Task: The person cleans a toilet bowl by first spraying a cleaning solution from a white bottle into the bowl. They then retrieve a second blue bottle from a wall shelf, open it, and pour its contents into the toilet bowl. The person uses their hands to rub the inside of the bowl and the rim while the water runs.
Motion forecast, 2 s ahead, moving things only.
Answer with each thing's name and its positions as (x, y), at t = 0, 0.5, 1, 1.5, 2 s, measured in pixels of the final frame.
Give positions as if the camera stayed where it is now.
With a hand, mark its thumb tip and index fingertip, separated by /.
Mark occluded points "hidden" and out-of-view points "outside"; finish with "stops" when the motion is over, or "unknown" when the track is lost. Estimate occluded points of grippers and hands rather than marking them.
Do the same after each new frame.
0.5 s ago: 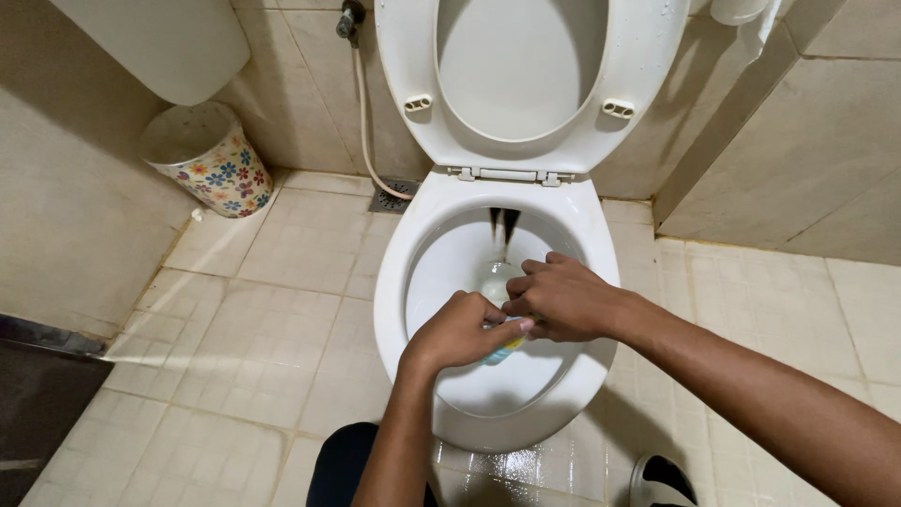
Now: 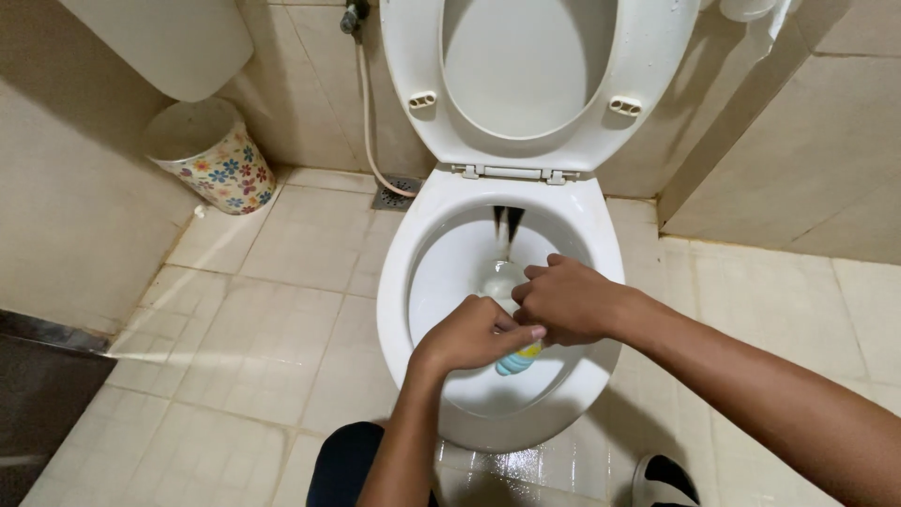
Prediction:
blue and yellow toilet rim block: (520, 355) (522, 299) (525, 248) (509, 236) (536, 269)
left hand: (540, 339)/(515, 346) (581, 345)/(551, 302) (571, 329)/(539, 258) (559, 314)/(521, 246) (573, 324)/(552, 300)
right hand: (552, 347)/(528, 331) (559, 284)/(561, 286) (553, 267)/(554, 257) (538, 254)/(536, 241) (569, 285)/(562, 277)

